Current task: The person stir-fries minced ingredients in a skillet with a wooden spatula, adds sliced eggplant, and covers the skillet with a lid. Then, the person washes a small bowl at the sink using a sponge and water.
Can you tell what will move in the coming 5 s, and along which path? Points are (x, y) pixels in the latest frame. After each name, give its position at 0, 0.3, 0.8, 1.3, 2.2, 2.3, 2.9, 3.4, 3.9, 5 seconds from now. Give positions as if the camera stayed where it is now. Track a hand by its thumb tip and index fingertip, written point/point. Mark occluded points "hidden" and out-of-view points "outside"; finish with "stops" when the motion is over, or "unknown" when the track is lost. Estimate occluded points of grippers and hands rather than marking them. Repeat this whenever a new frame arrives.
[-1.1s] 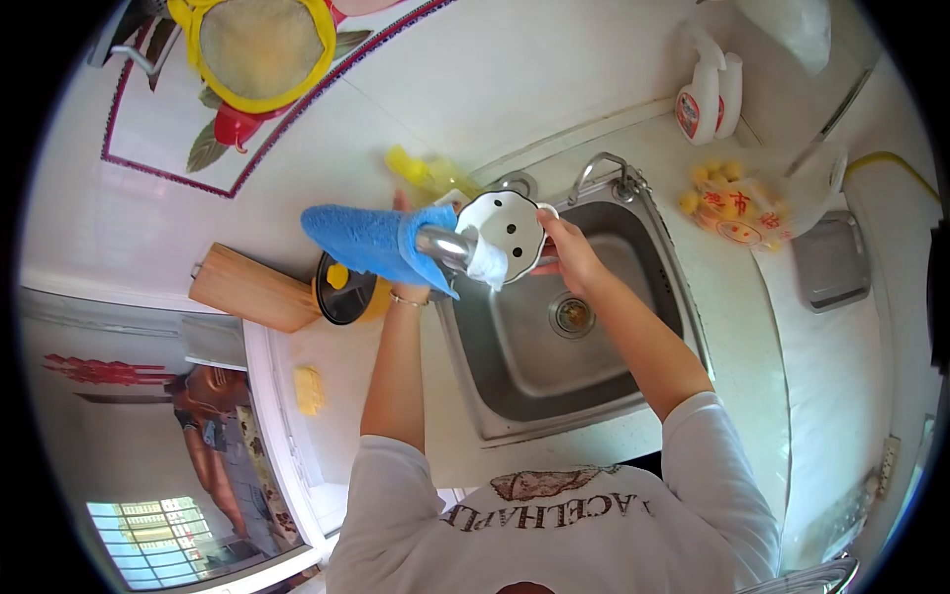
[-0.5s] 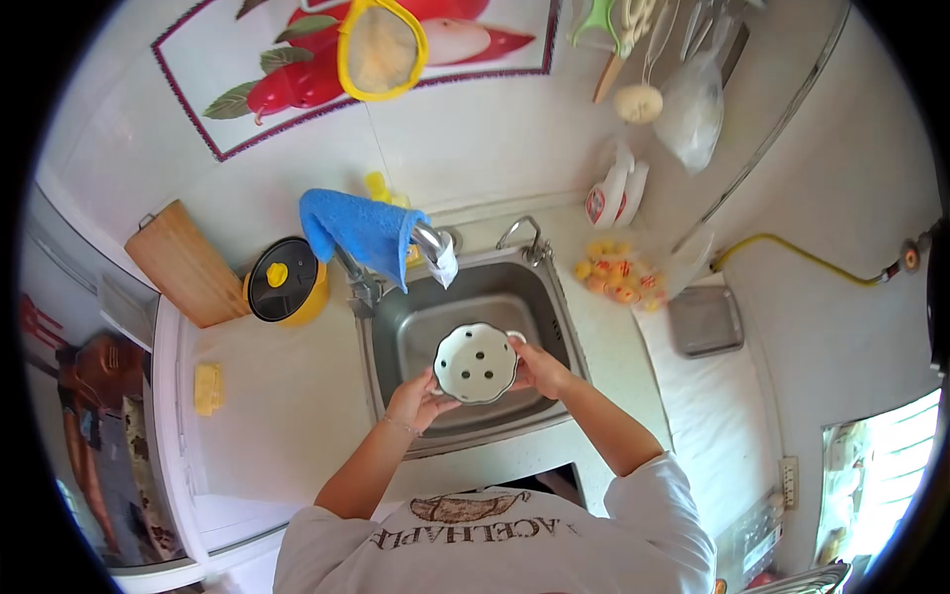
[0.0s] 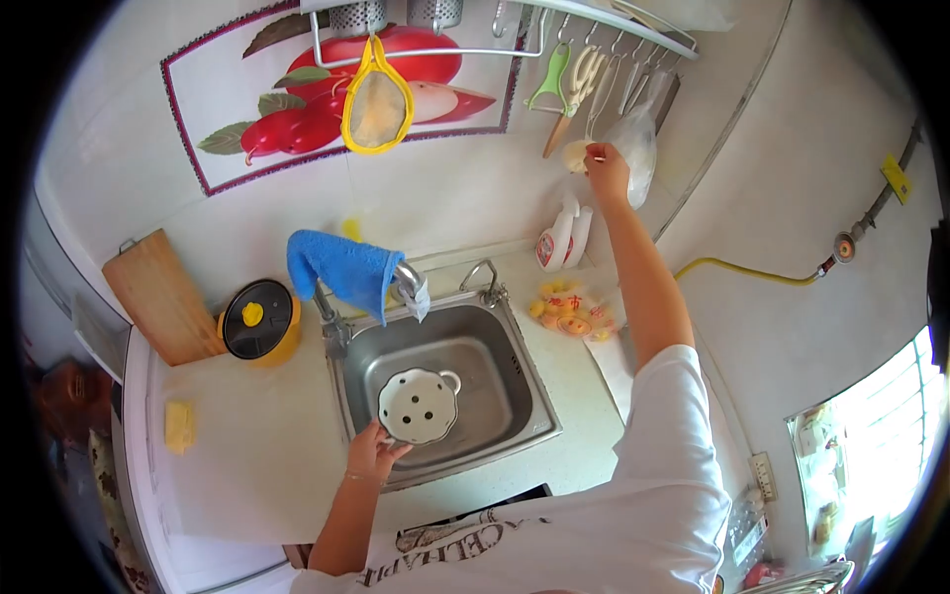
white bowl with black polka dots: (417, 407) (410, 415) (411, 408) (413, 408) (409, 397) (408, 395) stops
long-handled dish sponge brush: (583, 146) (584, 140) (602, 136) (471, 380) (418, 394) (421, 395) (420, 395) (416, 392) stops
left hand: (378, 418)/(393, 416) (371, 428)/(386, 429) (371, 426)/(384, 425) (378, 421)/(389, 422) (382, 408)/(391, 407) (380, 408)/(390, 407) (379, 400)/(391, 400) (377, 396)/(388, 394) stops
right hand: (588, 155)/(590, 148) (583, 134)/(599, 122) (602, 111)/(605, 117) (496, 378)/(497, 369) (471, 401)/(444, 382) (472, 407)/(450, 385) (463, 421)/(440, 398) (450, 416)/(435, 395) (452, 416)/(433, 394) (453, 395)/(427, 392)

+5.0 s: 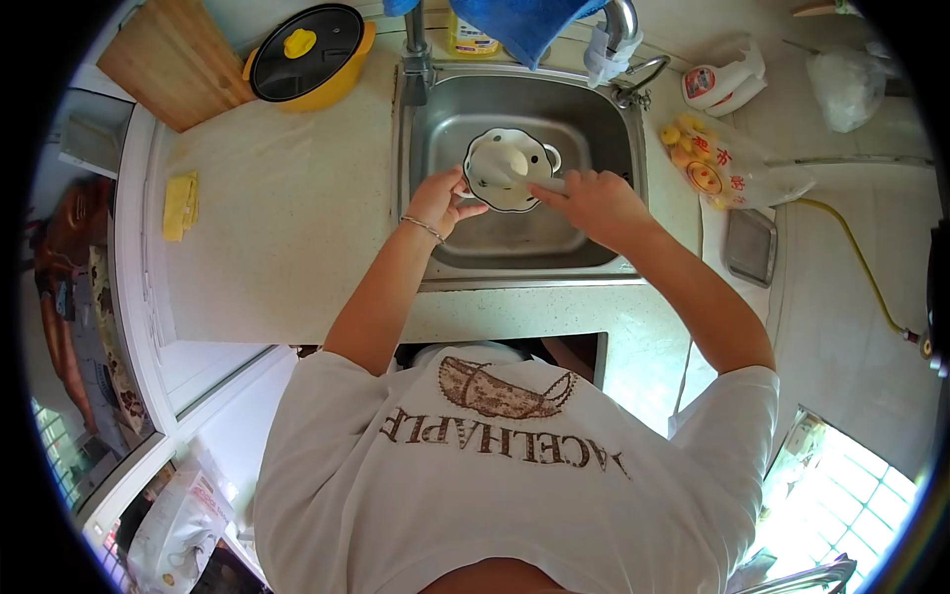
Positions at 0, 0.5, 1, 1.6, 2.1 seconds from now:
right hand: (579, 203)/(543, 186) (559, 216)/(539, 184) (534, 210)/(523, 179) (555, 221)/(538, 189) (554, 214)/(549, 181)

